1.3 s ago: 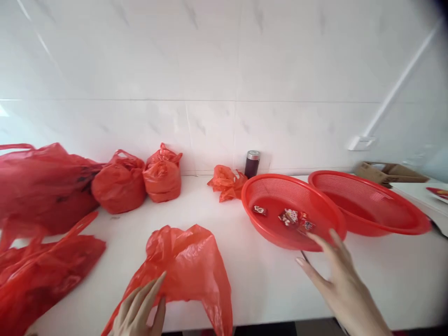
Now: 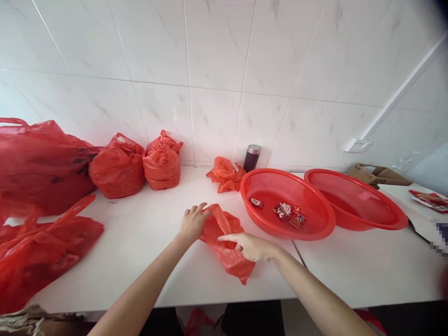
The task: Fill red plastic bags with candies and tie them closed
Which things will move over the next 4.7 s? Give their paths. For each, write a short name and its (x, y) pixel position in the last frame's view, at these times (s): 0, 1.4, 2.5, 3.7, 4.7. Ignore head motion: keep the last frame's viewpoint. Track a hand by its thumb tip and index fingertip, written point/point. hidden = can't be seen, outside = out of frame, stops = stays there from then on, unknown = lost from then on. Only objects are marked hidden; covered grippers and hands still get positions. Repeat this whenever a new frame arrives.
red plastic bag for candies: (227, 243) (214, 248) hidden (208, 236) (209, 234)
handful of red and white wrapped candies: (289, 214) (289, 214) (238, 200) (213, 231) (213, 231)
left hand: (200, 220)/(211, 212) (190, 244)/(192, 222) unknown
right hand: (243, 259)/(219, 240) (240, 241)/(228, 220) (237, 203)/(241, 196) (223, 210)/(220, 203) (255, 206)/(253, 203)

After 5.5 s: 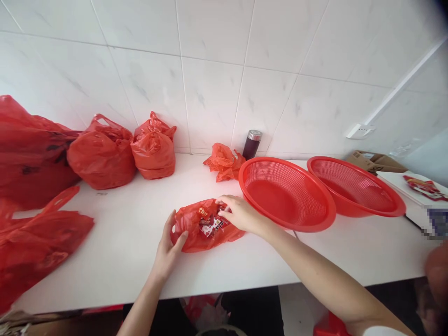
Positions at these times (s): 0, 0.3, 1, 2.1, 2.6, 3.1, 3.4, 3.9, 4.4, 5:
red plastic bag for candies: (206, 226) (214, 227) (209, 226) (178, 230) (185, 197) (182, 218) (160, 249) (171, 218) (187, 218) (189, 234)
left hand: (185, 230)/(174, 212) (177, 229)/(174, 223) (169, 211)/(159, 194) (113, 179)/(116, 159) (137, 149)/(140, 151) (151, 127)/(161, 129) (203, 166)/(197, 177) (185, 147)/(188, 171) (177, 178)/(188, 178) (150, 227)/(159, 236)
right hand: (222, 214)/(216, 206) (238, 238)/(234, 233) (250, 221)/(249, 220) (259, 169)/(255, 160) (254, 148)/(250, 143) (224, 128)/(217, 119) (164, 139)/(151, 129) (192, 164)/(192, 156) (191, 163)/(181, 166) (216, 197)/(221, 206)

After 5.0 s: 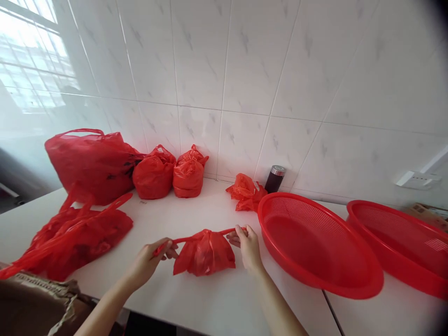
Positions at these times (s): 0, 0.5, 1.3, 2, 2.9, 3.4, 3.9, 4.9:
red plastic bag for candies: (204, 254) (205, 256) (207, 249) (216, 252) (115, 240) (112, 246) stops
left hand: (175, 237)/(179, 249) (189, 231)/(193, 236) (180, 237)/(184, 241) (213, 237)/(215, 231) (124, 222)/(121, 221) (107, 219)/(105, 220) (126, 224)/(120, 220) unknown
right hand: (234, 223)/(237, 233) (220, 233)/(224, 238) (234, 227)/(233, 231) (238, 221)/(238, 228) (233, 224)/(236, 225) stops

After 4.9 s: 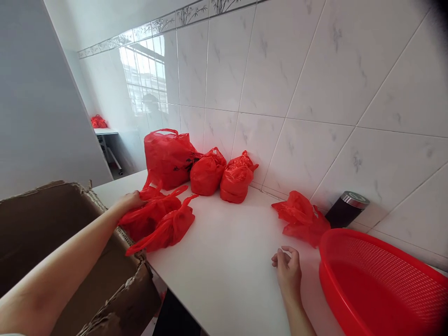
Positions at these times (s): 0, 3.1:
right hand: (280, 249)/(282, 250) (153, 292)/(151, 291)

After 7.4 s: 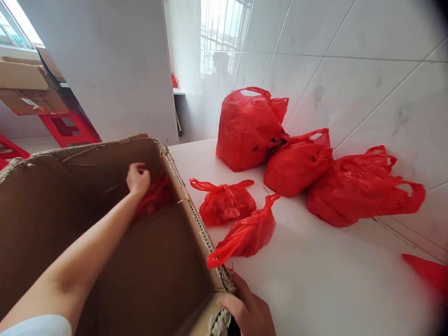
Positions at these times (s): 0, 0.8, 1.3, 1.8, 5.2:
small tied red bag: (227, 203) (175, 134) (160, 178) (150, 207) (153, 204)
left hand: (157, 170)/(152, 165) (170, 131)/(171, 129) unknown
right hand: (226, 317)/(220, 301) (228, 330)/(220, 308) (229, 326)/(220, 303) (232, 324)/(220, 297) (235, 317)/(223, 290)

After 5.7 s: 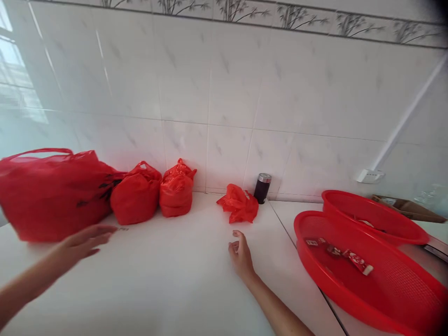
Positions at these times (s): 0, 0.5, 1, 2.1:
full knotted red bag: (177, 190) (177, 190) (180, 188) (223, 204)
left hand: (134, 226)/(133, 228) (211, 240)/(205, 231) (187, 201)/(171, 187) unknown
right hand: (232, 246)/(232, 234) (242, 242)/(238, 234) (247, 248)/(241, 243) (240, 200)/(240, 193)

